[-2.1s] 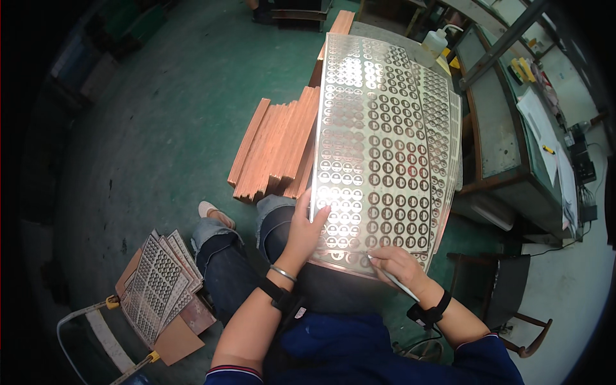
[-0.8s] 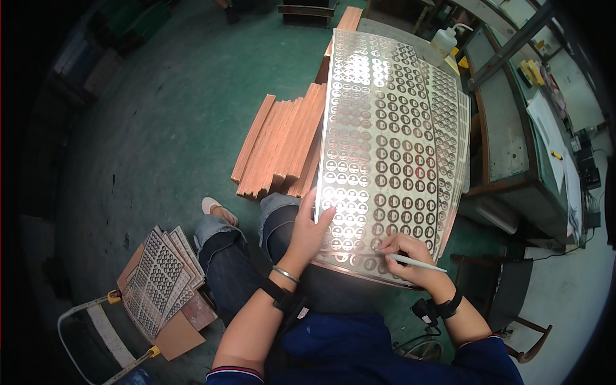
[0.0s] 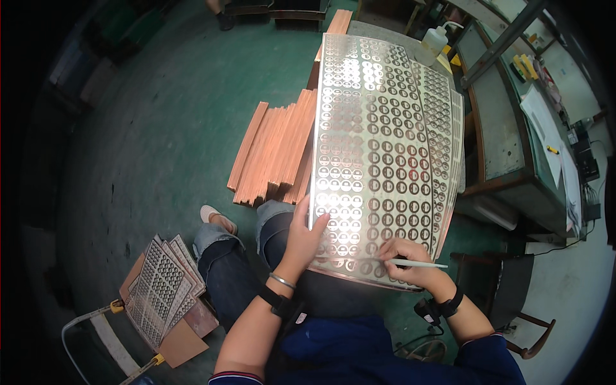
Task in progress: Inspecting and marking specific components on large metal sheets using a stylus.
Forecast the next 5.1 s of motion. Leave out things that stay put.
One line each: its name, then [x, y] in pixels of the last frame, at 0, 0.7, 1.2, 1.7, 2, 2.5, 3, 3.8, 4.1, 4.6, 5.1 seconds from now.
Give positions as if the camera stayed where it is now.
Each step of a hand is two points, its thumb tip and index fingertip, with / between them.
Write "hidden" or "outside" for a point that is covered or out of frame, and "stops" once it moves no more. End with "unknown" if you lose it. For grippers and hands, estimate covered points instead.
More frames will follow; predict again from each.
white stylus: [418, 264] [408, 265] [407, 253] [431, 146] [463, 150] [500, 204] [468, 201] [429, 199] [430, 205] [479, 209] [379, 220]
patterned metal sheet: [372, 156] [332, 159] [291, 171] [247, 234] [223, 228] [238, 227] [214, 200] [204, 214] [204, 218] [316, 219] [332, 230]
left hand: [326, 216]/[316, 197] [224, 235]/[240, 219] [232, 260]/[238, 241] [149, 281]/[154, 268] [128, 293]/[126, 281] [123, 287]/[132, 257] [164, 292]/[161, 262] [163, 296]/[156, 280] [163, 297]/[157, 279] [249, 272]/[251, 249] [241, 278]/[247, 262]
right hand: [388, 264]/[385, 260] [395, 238]/[395, 219] [395, 225]/[395, 204] [420, 134]/[428, 116] [444, 128]/[438, 122] [483, 167]/[464, 148] [445, 188]/[443, 147] [400, 189]/[391, 149] [404, 187]/[395, 159] [467, 186]/[462, 173] [362, 210]/[357, 197]

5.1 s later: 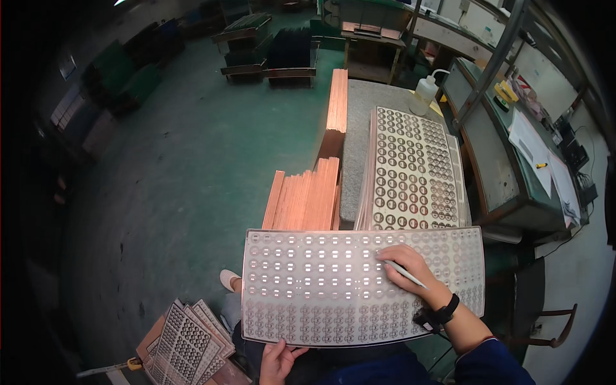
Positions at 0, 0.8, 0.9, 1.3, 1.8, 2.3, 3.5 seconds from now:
white stylus: [405, 273] [413, 282] [412, 283] [409, 285] [448, 260] [483, 275] [405, 257]
patterned metal sheet: [361, 287] [370, 280] [370, 282] [369, 282] [362, 286] [332, 295] [179, 354]
left hand: [282, 341]/[284, 325] [285, 341]/[286, 341] [285, 341]/[286, 340] [282, 342]/[283, 341] [291, 339]/[293, 325] [230, 337]/[240, 323] [204, 372]/[204, 369]
right hand: [389, 267]/[383, 257] [395, 272]/[389, 260] [395, 272]/[388, 258] [394, 273]/[386, 255] [433, 250]/[428, 238] [474, 264]/[470, 251] [392, 251]/[381, 244]

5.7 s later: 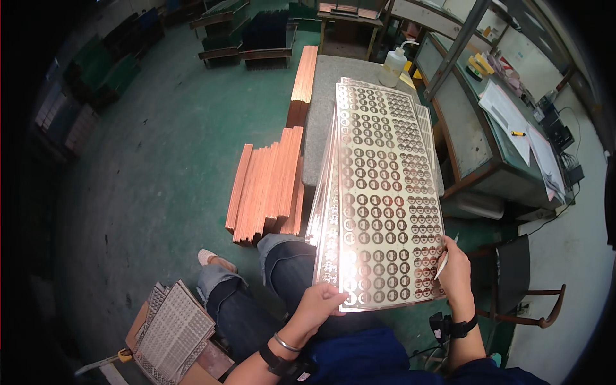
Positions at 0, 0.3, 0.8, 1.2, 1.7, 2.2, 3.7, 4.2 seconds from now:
white stylus: [444, 262] [442, 267] [407, 293] [438, 290] [392, 279] [464, 225] [462, 194] [459, 200]
patterned metal sheet: [388, 193] [384, 192] [372, 193] [370, 196] [329, 197] [317, 225] [303, 262] [277, 294]
left hand: [345, 295]/[343, 296] [327, 296]/[329, 294] [302, 297]/[298, 285] [294, 295]/[296, 280] [310, 290]/[299, 262] [220, 310]/[218, 291] [143, 351]/[143, 339] [143, 333]/[144, 316]
right hand: [446, 251]/[446, 237] [441, 253]/[442, 240] [405, 278]/[405, 260] [430, 274]/[438, 253] [368, 268]/[365, 248] [439, 196]/[427, 185] [439, 174]/[438, 168] [422, 177]/[395, 174]

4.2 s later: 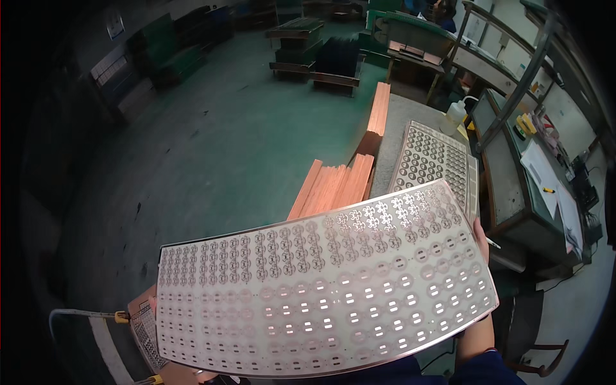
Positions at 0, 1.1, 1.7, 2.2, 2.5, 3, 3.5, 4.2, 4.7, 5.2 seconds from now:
white stylus: [492, 243] [424, 251] [463, 255] [508, 245] [504, 247] [489, 248] [491, 238] [487, 236] [484, 234] [473, 242]
patterned metal sheet: [327, 294] [301, 189] [340, 221] [353, 246] [352, 249] [340, 245] [343, 244] [338, 263] [295, 248] [276, 238]
left hand: [173, 299]/[179, 284] [264, 302]/[257, 272] [266, 298]/[261, 277] [234, 295]/[241, 283] [232, 298]/[237, 287] [203, 308]/[209, 302] [191, 315]/[194, 310] [153, 343]/[154, 330] [206, 313]/[217, 287] [218, 308]/[209, 288]
right hand: [467, 219]/[447, 213] [403, 241]/[387, 228] [438, 230]/[429, 216] [493, 224]/[490, 214] [488, 225]/[485, 215] [468, 231]/[465, 214] [474, 225]/[466, 207] [491, 196]/[480, 190] [468, 226]/[454, 214] [454, 236]/[443, 218]

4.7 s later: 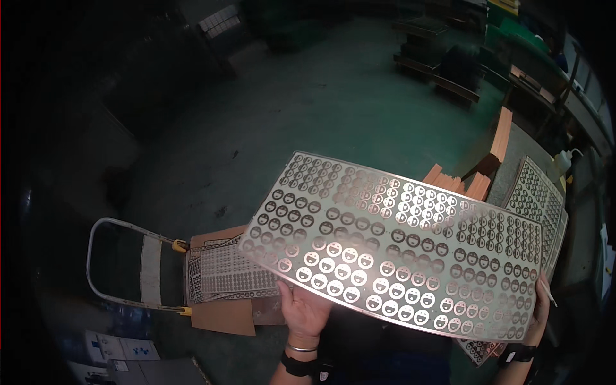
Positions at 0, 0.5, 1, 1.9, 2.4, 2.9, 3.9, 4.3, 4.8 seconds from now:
white stylus: [548, 291] [538, 295] [535, 290] [523, 267] [540, 280] [543, 299] [556, 296] [571, 301] [571, 293]
patterned metal sheet: [404, 248] [389, 233] [401, 248] [366, 265] [334, 276] stops
patterned metal sheet: [534, 202] [534, 202] [534, 202] [534, 202] [534, 202] [586, 237] [553, 247] [578, 237] hidden
left hand: [284, 281]/[305, 259] [297, 280]/[295, 258] [274, 284]/[271, 267] [355, 309]/[341, 294] [332, 283]/[325, 276] [487, 291]/[485, 296] [449, 280]/[450, 270] [382, 278]/[386, 271] [355, 282]/[358, 281]
right hand: [539, 278]/[532, 262] [526, 283]/[523, 262] [520, 282]/[512, 263] [515, 259]/[505, 247] [535, 267]/[529, 259] [542, 287]/[540, 281] [553, 277]/[551, 270] [574, 276]/[574, 266] [575, 271]/[572, 260]

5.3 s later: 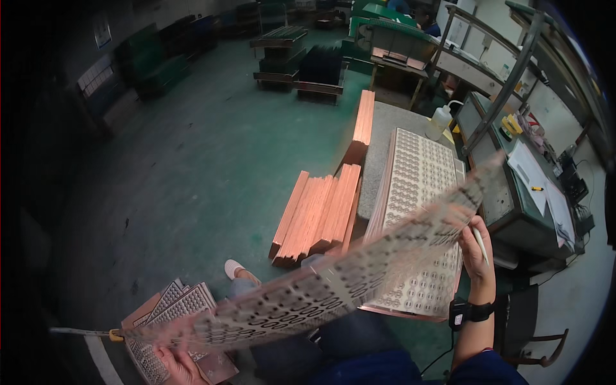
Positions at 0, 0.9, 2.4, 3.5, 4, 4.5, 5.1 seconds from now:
white stylus: [480, 244] hidden hidden [446, 260] [438, 265] [411, 271] [453, 270]
patterned metal sheet: [332, 284] [331, 274] [313, 268] [264, 255] [264, 257] [272, 246] [357, 220]
left hand: [161, 345]/[157, 332] [200, 325]/[205, 308] [193, 341]/[191, 321] [211, 343]/[208, 322] [237, 317]/[233, 298] [232, 312]/[231, 289] [317, 266]/[310, 247]
right hand: [463, 228]/[462, 224] [467, 239]/[454, 231] [467, 226]/[455, 216] [428, 246]/[414, 234] [412, 261]/[402, 255] [387, 255]/[375, 244] [437, 256]/[435, 243]

